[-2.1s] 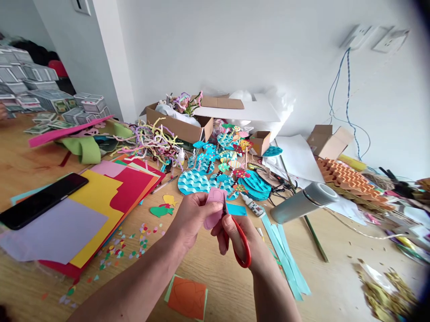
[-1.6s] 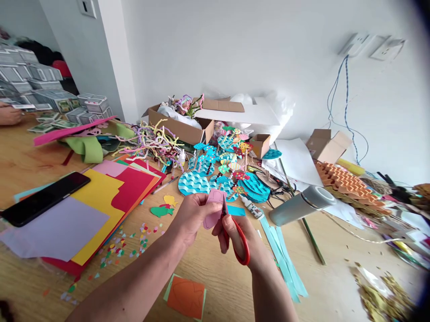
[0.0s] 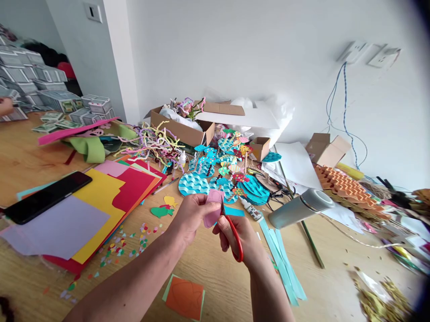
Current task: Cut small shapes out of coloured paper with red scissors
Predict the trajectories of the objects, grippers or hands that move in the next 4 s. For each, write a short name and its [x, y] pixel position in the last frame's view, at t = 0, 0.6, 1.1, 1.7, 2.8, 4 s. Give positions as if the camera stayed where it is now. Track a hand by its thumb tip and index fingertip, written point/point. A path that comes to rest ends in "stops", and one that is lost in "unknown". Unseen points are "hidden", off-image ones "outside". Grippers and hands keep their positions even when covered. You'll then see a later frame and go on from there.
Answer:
right hand: [215, 214]/[216, 235] [216, 215]/[216, 238] [216, 216]/[217, 238] [214, 218]/[216, 238] [214, 219]/[216, 239] [219, 224]/[213, 243]

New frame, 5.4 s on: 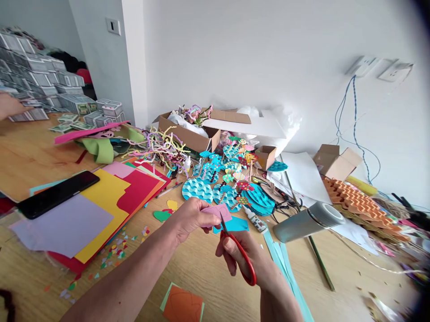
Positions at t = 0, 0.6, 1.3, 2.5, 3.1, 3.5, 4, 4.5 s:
small pink paper piece: [217, 214] [217, 214] [219, 215] [216, 213] [222, 223] [223, 221] [230, 222] [228, 224]
left hand: [221, 221]/[219, 223] [224, 219]/[219, 221] [224, 222]/[220, 223] [223, 210]/[217, 212] [226, 211]/[224, 214] [225, 210]/[219, 212] [225, 210]/[221, 214] [225, 210]/[221, 215]
right hand: [220, 238]/[219, 258] [222, 236]/[221, 258] [221, 237]/[222, 257] [227, 233]/[223, 255] [228, 234]/[220, 253] [228, 236]/[217, 252] [221, 250]/[217, 246] [220, 251]/[221, 254]

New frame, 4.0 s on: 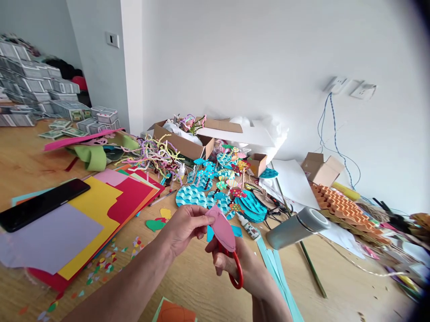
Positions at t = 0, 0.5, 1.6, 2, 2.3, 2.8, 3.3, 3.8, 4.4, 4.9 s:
small pink paper piece: [222, 229] [220, 231] [220, 237] [221, 237] [221, 239] stops
right hand: [212, 257]/[210, 255] [212, 259]/[213, 263] [209, 257]/[214, 267] [209, 255]/[214, 268] [209, 255]/[214, 267] [210, 254]/[212, 263] [210, 255]/[213, 265] [210, 252]/[211, 263] stops

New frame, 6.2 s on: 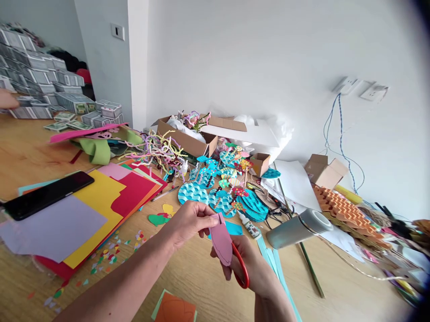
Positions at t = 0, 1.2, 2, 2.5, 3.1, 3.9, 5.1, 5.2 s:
small pink paper piece: [221, 240] [217, 244] [217, 247] [214, 242] [212, 244] [210, 239] [207, 235] [207, 234]
right hand: [215, 255]/[213, 257] [216, 256]/[219, 266] [217, 263]/[214, 269] [215, 255]/[218, 262] [210, 258]/[217, 264] [211, 251]/[219, 263] [224, 244]/[216, 260] [224, 245]/[216, 260]

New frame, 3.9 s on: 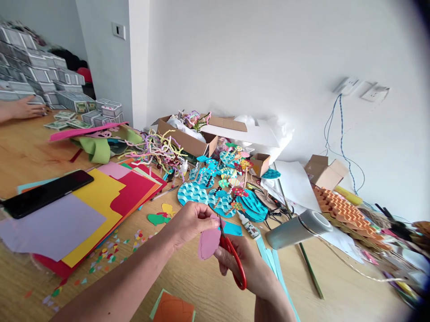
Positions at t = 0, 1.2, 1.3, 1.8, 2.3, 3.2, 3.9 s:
small pink paper piece: [210, 239] [206, 235] [206, 234] stops
right hand: [211, 251]/[218, 263] [223, 245]/[215, 260] [223, 245]/[215, 260] [222, 248]/[217, 261] [222, 248]/[217, 263] [221, 250]/[217, 262] [222, 252]/[217, 263]

